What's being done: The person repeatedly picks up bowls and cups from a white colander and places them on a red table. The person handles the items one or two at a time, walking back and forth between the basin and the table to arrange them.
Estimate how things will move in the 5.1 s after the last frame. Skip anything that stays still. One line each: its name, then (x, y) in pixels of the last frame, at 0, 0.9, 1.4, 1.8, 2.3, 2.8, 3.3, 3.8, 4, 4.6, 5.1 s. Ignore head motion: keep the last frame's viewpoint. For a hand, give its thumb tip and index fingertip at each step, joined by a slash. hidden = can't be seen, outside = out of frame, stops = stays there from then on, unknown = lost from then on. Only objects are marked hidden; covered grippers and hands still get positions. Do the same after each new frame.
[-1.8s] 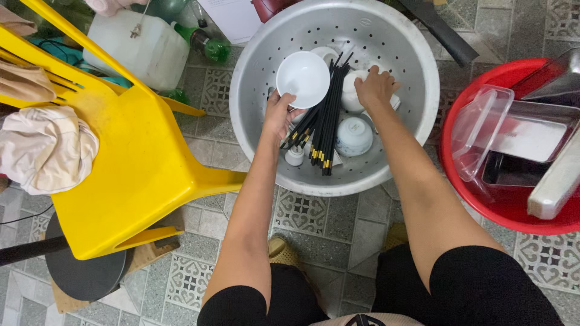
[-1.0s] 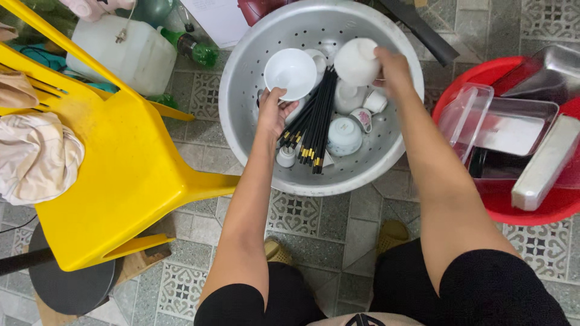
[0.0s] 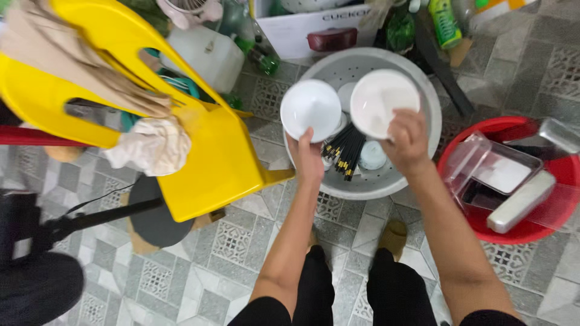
small white bowl: (310, 110) outside outside outside outside outside outside outside outside outside outside
cream white bowl: (385, 104) hidden hidden hidden outside outside outside outside outside outside outside
left hand: (310, 131)/(293, 113) outside outside outside outside outside outside outside outside outside outside
right hand: (374, 129)/(389, 129) outside outside outside outside outside outside outside outside outside outside

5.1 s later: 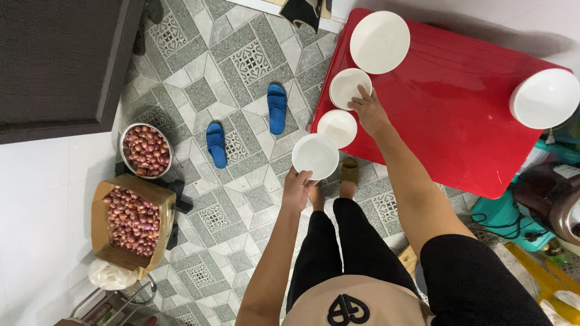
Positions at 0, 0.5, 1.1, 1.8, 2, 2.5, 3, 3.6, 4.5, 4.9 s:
small white bowl: (315, 157) (321, 161) (335, 123) (337, 123) (336, 124) (332, 129) (325, 133) (342, 153) (342, 153) hidden
left hand: (310, 172)/(307, 160) (315, 176)/(311, 161) (309, 145)/(295, 137) (308, 147)/(294, 138) (308, 147)/(293, 138) (309, 148)/(298, 138) (311, 150)/(300, 140) (326, 179)/(311, 149) outside outside
right hand: (360, 109)/(351, 105) (354, 144)/(352, 138) (351, 134)/(357, 118) (351, 134)/(360, 118) (349, 134)/(357, 118) (342, 139)/(349, 128) (334, 144)/(345, 131) (364, 174)/(365, 167) outside outside

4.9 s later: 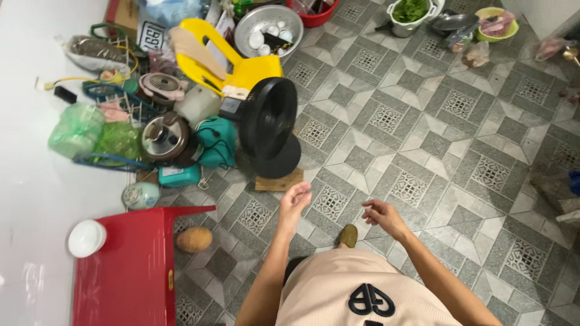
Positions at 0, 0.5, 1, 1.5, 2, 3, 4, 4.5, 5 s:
small white bowl: (256, 40) (256, 40) (256, 40) (256, 40) (256, 40) (256, 40) (256, 40) (267, 43) (262, 26)
left hand: (309, 197)/(307, 185) (344, 124)/(341, 113) (342, 49)/(341, 44) (323, 10)/(319, 9) outside (276, 26)/(276, 34) (260, 49)/(258, 56) (261, 46)/(259, 53) (261, 40)/(261, 44)
right hand: (368, 210)/(363, 205) (373, 139)/(366, 139) (371, 72)/(365, 74) (365, 16)/(361, 21) outside (292, 23)/(293, 25) (273, 54)/(263, 41) (273, 51)/(263, 39) (267, 26)/(258, 28)

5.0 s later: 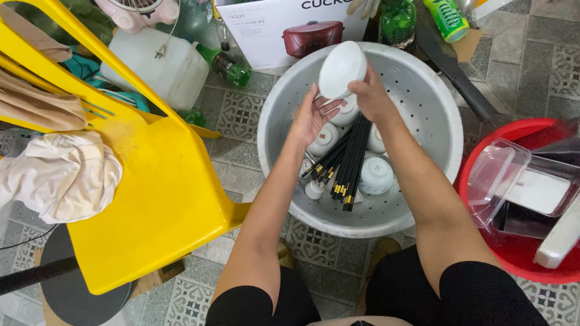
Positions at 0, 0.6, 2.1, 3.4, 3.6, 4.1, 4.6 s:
small white bowl: (343, 70) (317, 90) (319, 79) hidden hidden hidden hidden
small white bowl: (344, 110) (346, 111) (385, 76) outside hidden outside hidden
left hand: (312, 88)/(324, 87) (304, 101)/(300, 82) (297, 84)/(303, 72) unknown
right hand: (349, 87)/(349, 55) (344, 121)/(342, 94) (413, 76)/(391, 63) unknown

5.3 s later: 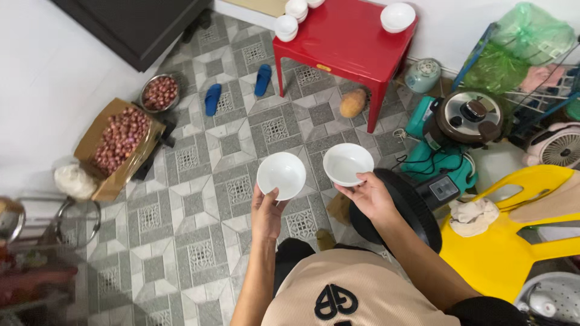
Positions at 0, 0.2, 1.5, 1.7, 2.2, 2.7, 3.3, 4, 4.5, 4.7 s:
small white bowl: (281, 176) (281, 125) outside outside outside outside (349, 9) (355, 44) (360, 52) (358, 52)
small white bowl: (348, 164) (343, 136) (371, 52) (375, 45) (373, 41) (368, 39) (369, 25) stops
left hand: (275, 191)/(269, 175) (276, 147)/(273, 133) (319, 27)/(319, 19) (328, 24)/(328, 16) (327, 23)/(327, 15) (325, 26)/(325, 18) (332, 37)/(338, 25) (336, 47)/(339, 42) (330, 46)/(332, 41) (329, 47)/(330, 42)
right hand: (360, 176)/(353, 166) (353, 148)/(348, 139) (371, 60)/(375, 63) (373, 54)/(379, 53) (373, 50)/(379, 50) (372, 50)/(376, 55) (352, 47)/(353, 48) (353, 74)/(354, 74) (358, 77)/(363, 76) (357, 77)/(362, 76)

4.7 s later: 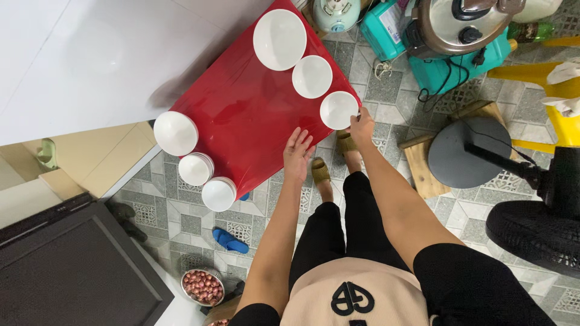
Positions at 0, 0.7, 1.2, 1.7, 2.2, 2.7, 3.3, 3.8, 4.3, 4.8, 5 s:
small white bowl: (339, 110) (336, 112) (335, 111) (345, 96) (345, 96) (345, 96) (345, 96) (345, 96) (345, 96) hidden hidden
left hand: (306, 142)/(299, 129) (306, 143)/(299, 131) (306, 144)/(300, 132) (311, 150)/(308, 135) (370, 198)/(376, 180) outside outside outside outside outside outside
right hand: (353, 116)/(356, 109) (349, 117)/(353, 109) (346, 118)/(350, 112) (364, 143)/(371, 135) (426, 295)/(427, 288) outside outside outside outside outside outside

